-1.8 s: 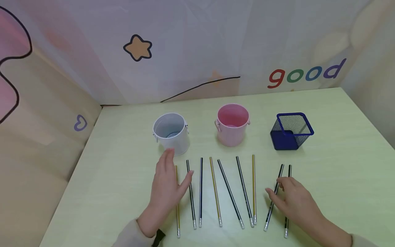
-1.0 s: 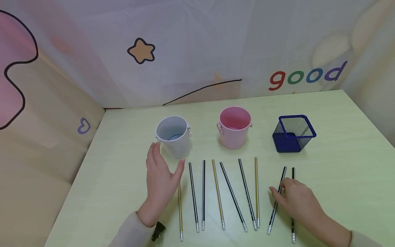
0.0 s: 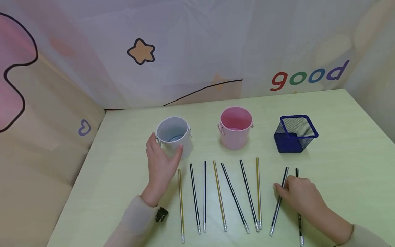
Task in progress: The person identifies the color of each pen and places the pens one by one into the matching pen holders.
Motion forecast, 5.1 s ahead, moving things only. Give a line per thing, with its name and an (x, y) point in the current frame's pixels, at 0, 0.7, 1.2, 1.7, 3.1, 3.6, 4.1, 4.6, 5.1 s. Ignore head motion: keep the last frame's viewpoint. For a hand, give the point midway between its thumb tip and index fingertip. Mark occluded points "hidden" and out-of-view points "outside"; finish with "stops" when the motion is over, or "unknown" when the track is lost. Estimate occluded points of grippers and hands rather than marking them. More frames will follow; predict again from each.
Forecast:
dark blue striped pencil: (280, 201) (280, 201) (278, 201) (279, 202) (287, 199) (288, 196) (286, 194) (278, 188) (269, 181)
right hand: (277, 186) (278, 184) (280, 183) (281, 185) (279, 184) (281, 181) (279, 178) (275, 173) (268, 171)

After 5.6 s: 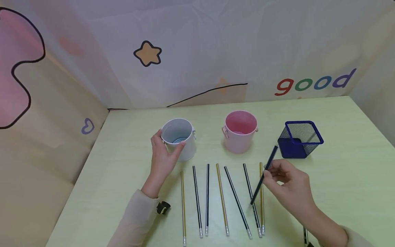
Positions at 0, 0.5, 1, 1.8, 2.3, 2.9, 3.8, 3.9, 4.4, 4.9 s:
dark blue striped pencil: (263, 177) (253, 169) (249, 158) (242, 144) (235, 135) (221, 128) (196, 126) (195, 127) (194, 132) (189, 135)
right hand: (264, 170) (255, 164) (250, 155) (243, 142) (234, 132) (221, 126) (198, 126) (198, 126) (198, 129) (195, 131)

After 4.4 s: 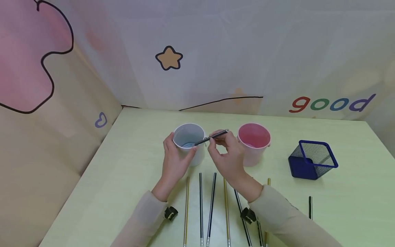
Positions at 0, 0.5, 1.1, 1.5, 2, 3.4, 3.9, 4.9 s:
dark blue striped pencil: (207, 139) (203, 142) (199, 143) stops
right hand: (212, 137) (209, 138) (207, 139) (206, 140) (203, 142) (206, 144) (215, 147) (231, 172)

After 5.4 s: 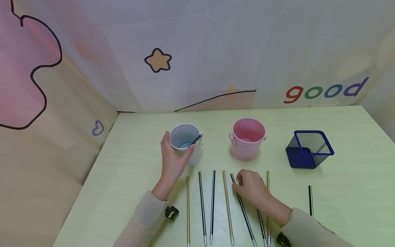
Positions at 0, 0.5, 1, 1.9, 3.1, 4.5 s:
dark blue striped pencil: (244, 210) (244, 210) (246, 211) (242, 209) (236, 199) (235, 152)
right hand: (235, 179) (237, 185) (238, 186) (234, 184) (232, 175) (242, 140)

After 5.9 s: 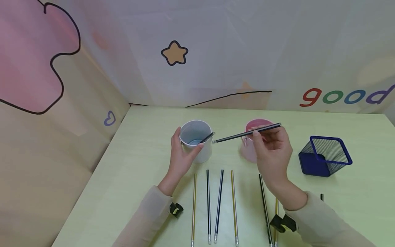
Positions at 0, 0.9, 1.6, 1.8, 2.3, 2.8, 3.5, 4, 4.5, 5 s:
dark blue striped pencil: (247, 133) (234, 133) (223, 136) (221, 136) (213, 136) (208, 138) (204, 140) (204, 140) (207, 138) (207, 138)
right hand: (254, 129) (240, 131) (231, 135) (228, 135) (221, 134) (215, 135) (212, 137) (213, 137) (216, 138) (216, 145)

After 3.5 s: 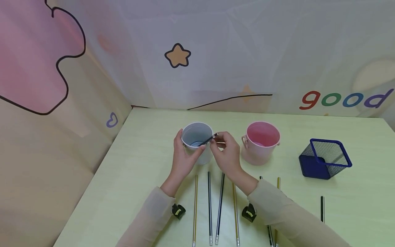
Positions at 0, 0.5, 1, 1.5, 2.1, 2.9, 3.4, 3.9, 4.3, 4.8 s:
right hand: (214, 138) (214, 138) (218, 140) (218, 147) (220, 153) (222, 166) (222, 176) (224, 181) (224, 185) (224, 187)

